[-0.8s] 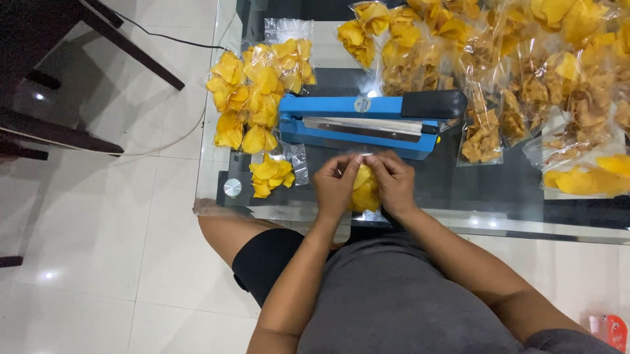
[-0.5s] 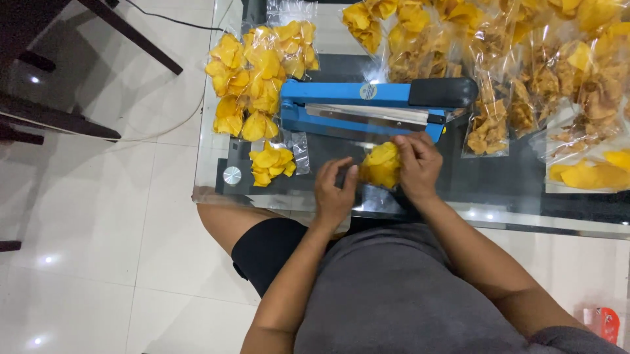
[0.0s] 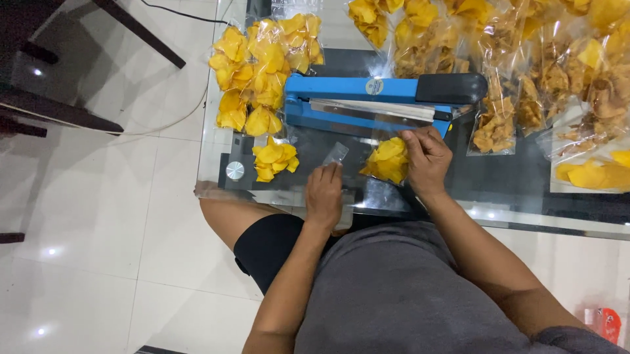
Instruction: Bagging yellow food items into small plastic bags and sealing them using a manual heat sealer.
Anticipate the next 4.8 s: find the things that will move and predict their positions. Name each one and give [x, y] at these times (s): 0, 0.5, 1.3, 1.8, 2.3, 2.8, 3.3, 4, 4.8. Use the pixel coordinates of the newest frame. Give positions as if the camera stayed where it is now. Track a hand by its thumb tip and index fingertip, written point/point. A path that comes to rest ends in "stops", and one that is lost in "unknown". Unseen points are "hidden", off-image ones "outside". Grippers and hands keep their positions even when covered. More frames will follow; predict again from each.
clear plastic bag of yellow chips: [388, 160] [386, 160] [382, 165] [377, 177] [375, 176] [369, 176] [371, 174] [375, 167] [376, 170]
small clear plastic strip: [336, 155] [333, 160] [262, 139] hidden hidden hidden hidden hidden hidden
left hand: [335, 177]/[339, 165] [322, 176]/[327, 175] [265, 151]/[265, 150] [372, 151]/[371, 145] [374, 150]/[368, 138] [371, 146]/[368, 146] [373, 141]/[371, 144] [372, 136]/[372, 138] [370, 136]/[370, 137]
right hand: [406, 130]/[402, 132] [403, 130]/[399, 132] [396, 135]/[392, 139] [383, 150]/[378, 154] [381, 147]/[377, 156] [411, 134]/[399, 133] [379, 149]/[382, 141] [393, 137]/[389, 133] [389, 136]/[387, 134]

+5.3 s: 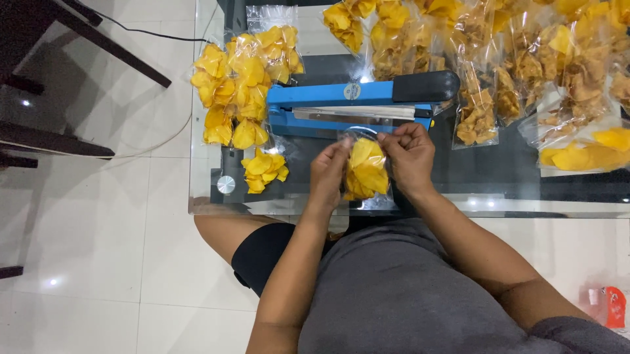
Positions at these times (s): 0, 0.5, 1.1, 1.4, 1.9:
clear plastic bag of yellow chips: [366, 167] [367, 153] [368, 148] [368, 147] [364, 144]
left hand: [348, 141]/[352, 144] [365, 157]/[355, 146] [364, 150]/[355, 139] stops
right hand: [381, 134]/[396, 132] [387, 121]/[400, 123] [407, 116]/[413, 117] [437, 106]/[437, 110] [413, 36]/[416, 26]

